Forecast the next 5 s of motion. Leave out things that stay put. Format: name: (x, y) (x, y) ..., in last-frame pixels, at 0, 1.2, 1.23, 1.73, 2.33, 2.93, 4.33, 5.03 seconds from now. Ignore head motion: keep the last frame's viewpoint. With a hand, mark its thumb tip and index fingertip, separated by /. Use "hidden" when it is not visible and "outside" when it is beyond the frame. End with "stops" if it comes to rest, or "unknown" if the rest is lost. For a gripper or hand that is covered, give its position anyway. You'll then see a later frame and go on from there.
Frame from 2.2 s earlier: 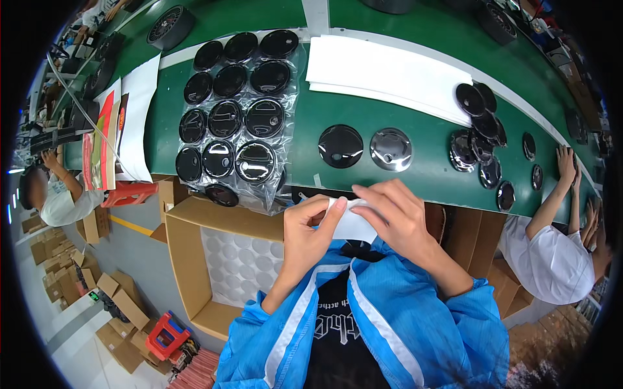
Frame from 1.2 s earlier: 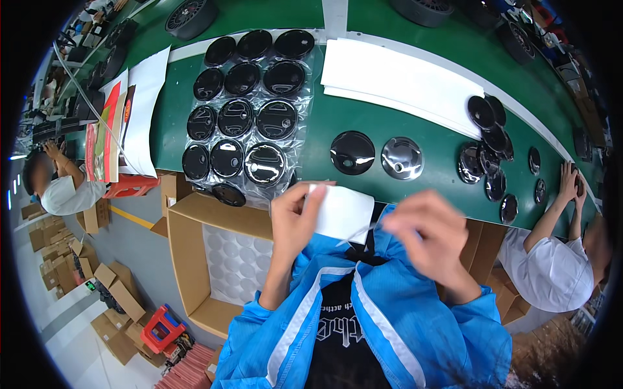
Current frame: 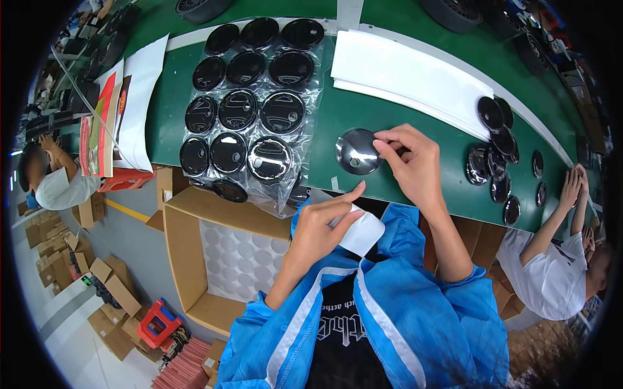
glossy black round cap: (358, 152) (357, 150) (357, 150) (356, 148) (428, 158) hidden hidden hidden
glossy black round cap: hidden hidden hidden hidden hidden (215, 197) (250, 194) (326, 158)
glossy black round cap: (230, 191) (230, 191) (230, 191) (230, 191) (230, 191) (230, 191) (212, 185) (215, 186)
white sticker backing sheet: (361, 231) (337, 246) (333, 245) (264, 201) hidden hidden hidden hidden
left hand: (359, 213)/(348, 213) (328, 231)/(329, 236) (320, 229)/(322, 235) (233, 174)/(233, 169) (225, 185)/(239, 174) (224, 202)/(228, 194) (235, 181)/(241, 171) (231, 185)/(232, 173)
right hand: (379, 144)/(378, 136) (368, 178)/(359, 165) (367, 178)/(360, 165) (404, 170)/(408, 135) (417, 167)/(418, 140) (233, 209)/(220, 185) (247, 141)/(248, 137) (242, 182)/(249, 157)

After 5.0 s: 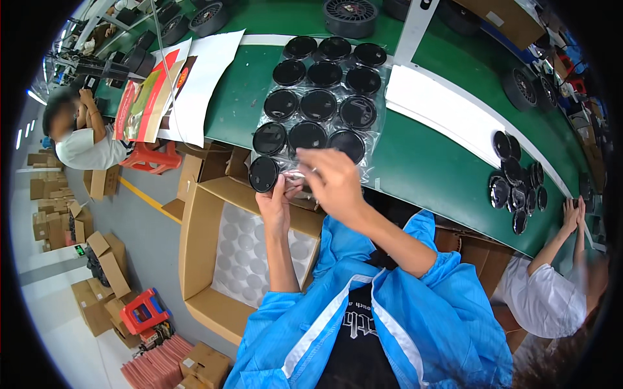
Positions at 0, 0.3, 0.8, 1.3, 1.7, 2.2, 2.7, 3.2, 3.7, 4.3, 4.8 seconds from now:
glossy black round cap: (374, 163) (409, 153) (406, 165) (409, 149) stops
glossy black round cap: (264, 174) (262, 174) (256, 177) (249, 181) (311, 92) (447, 166) stops
white sticker backing sheet: (443, 111) (443, 111) (443, 111) (443, 111) (443, 111) (443, 111) (443, 109) (416, 176) (419, 198) (427, 211) (417, 223)
left hand: (276, 178)/(279, 168) (274, 183)/(279, 175) (271, 187)/(272, 177) (275, 186)/(271, 177) (273, 183)/(272, 180) (371, 169)/(367, 152) (429, 192)/(437, 164) (417, 181)/(417, 158) (415, 171)/(414, 176) (416, 193)/(415, 202) (408, 202)/(407, 198)
right hand: (303, 169)/(312, 149) (407, 145)/(411, 131) (401, 185)/(407, 144) (263, 196)/(248, 180) (322, 68)/(320, 67) (447, 129)/(451, 116) (429, 126)/(431, 122) (434, 200)/(437, 193) (443, 178)/(445, 158) (436, 214)/(434, 199) (463, 181)/(462, 178)

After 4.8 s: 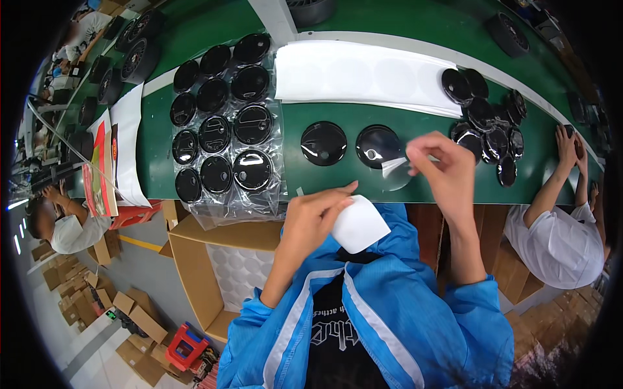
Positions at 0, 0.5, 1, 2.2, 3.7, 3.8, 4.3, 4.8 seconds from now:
white sticker backing sheet: (360, 224) (361, 224) (363, 223) (330, 223) (343, 241) (342, 240) (340, 215) (336, 218)
clear round protective film: (394, 172) (378, 147) stops
left hand: (348, 198)/(348, 191) (353, 204)/(355, 189) (353, 203)/(354, 191) (337, 229)/(339, 224) (338, 217)/(340, 211) (338, 212)/(341, 207) (322, 196)/(326, 194) (337, 202)/(344, 199)
right hand: (410, 154)/(408, 150) (399, 140)/(397, 139) (401, 144)/(402, 132) (349, 228)/(347, 217) (352, 218)/(354, 217) (351, 213)/(354, 211) (354, 215)/(357, 198) (352, 212)/(348, 191)

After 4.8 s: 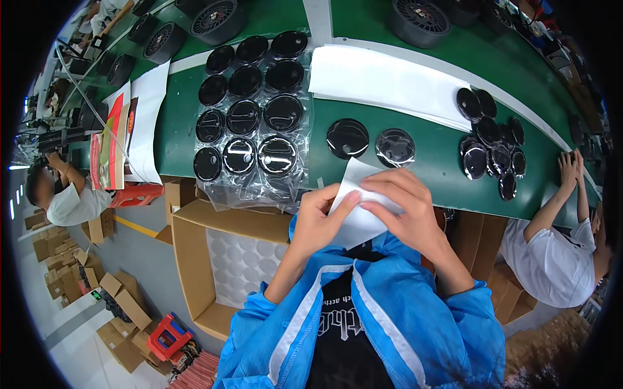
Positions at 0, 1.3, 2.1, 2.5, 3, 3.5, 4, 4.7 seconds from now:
glossy black round cap: (348, 138) (348, 138) (348, 138) (348, 138) (348, 138) (348, 138) (476, 137) hidden
white sticker backing sheet: (357, 206) (355, 201) (358, 230) (356, 230) (357, 229) (356, 235) (339, 239) (325, 237)
left hand: (354, 195)/(361, 194) (343, 181)/(349, 181) (353, 209)/(342, 211) (352, 213)/(340, 216) (353, 211)/(341, 214) (348, 216)/(344, 218) (328, 224)/(329, 226) (321, 224)/(313, 228)
right hand: (368, 205)/(368, 185) (376, 202)/(368, 190) (378, 138)/(376, 136) (371, 134)/(370, 132) (371, 136)/(370, 131) (381, 162)/(383, 121) (463, 138)/(476, 111) (281, 168)/(274, 148)

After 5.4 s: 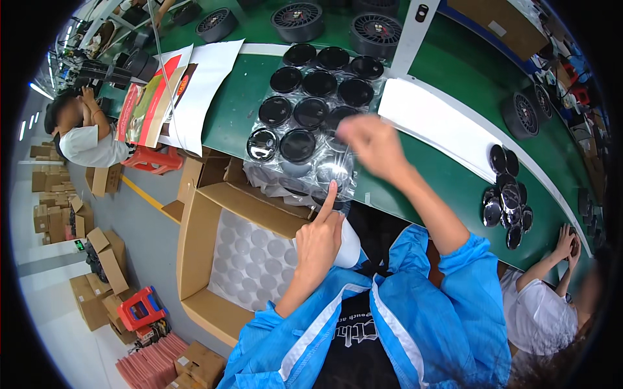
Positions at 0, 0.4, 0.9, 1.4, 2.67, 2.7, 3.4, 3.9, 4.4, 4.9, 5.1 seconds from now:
glossy black round cap: (341, 126) (391, 178) (397, 177) hidden (399, 176) stops
glossy black round cap: (297, 145) (297, 145) (297, 145) (294, 150) (433, 188) stops
white sticker backing sheet: (347, 245) (347, 264) (340, 250) (329, 246) (357, 237) (359, 237) (378, 212) (377, 235) (388, 237) (380, 241) (380, 242)
left hand: (340, 220)/(331, 227) (339, 249)/(332, 250) (338, 231)/(328, 233) (330, 224)/(320, 227) (341, 211)/(348, 215) (342, 210)/(348, 213) (371, 223)/(373, 207) (381, 231)/(383, 228) (382, 212)/(384, 215) (385, 229)/(374, 226) (384, 229)/(373, 226)
right hand: (348, 128)/(348, 121) (381, 175)/(382, 161) (385, 200)/(398, 157) (297, 162)/(290, 144) (423, 208)/(434, 171) (424, 207)/(435, 170) (402, 229)/(415, 203) (396, 236)/(400, 226) (409, 243)/(409, 237) (449, 185)/(448, 184) (445, 184)/(444, 183)

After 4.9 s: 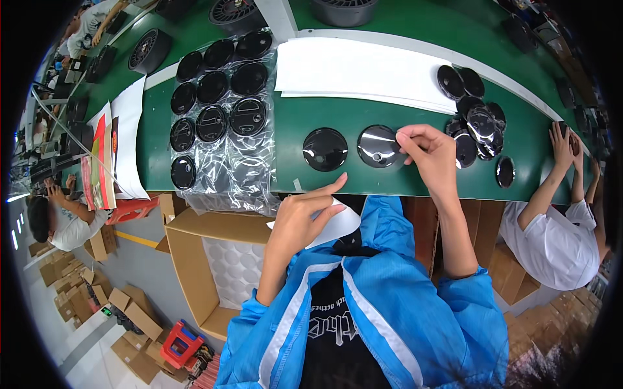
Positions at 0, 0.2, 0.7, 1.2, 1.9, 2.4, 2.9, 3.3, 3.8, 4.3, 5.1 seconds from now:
glossy black round cap: (379, 146) (379, 146) (379, 146) (379, 146) (379, 146) (379, 146) (379, 146) (379, 146) (379, 146) (379, 146) (328, 142)
white sticker backing sheet: (336, 223) (336, 223) (338, 225) (336, 221) (320, 226) (335, 233) (335, 226) (333, 224) (334, 226) (336, 230) (306, 229)
left hand: (337, 208)/(326, 208) (337, 208)/(325, 208) (337, 208)/(326, 209) (319, 191)/(324, 201) (318, 237)/(318, 226) (322, 213)/(328, 215) (316, 203)/(323, 208) (319, 206)/(312, 208) (324, 209)/(318, 210) (322, 214)/(321, 213) (286, 214)/(291, 215)
right hand: (398, 136)/(397, 133) (395, 135)/(394, 133) (395, 136)/(395, 133) (357, 229)/(366, 184) (332, 251)/(320, 234) (342, 219)/(334, 211) (343, 216)/(339, 212) (352, 147)/(351, 143) (348, 140)/(348, 136) (359, 149)/(357, 127) (344, 163)/(313, 130)

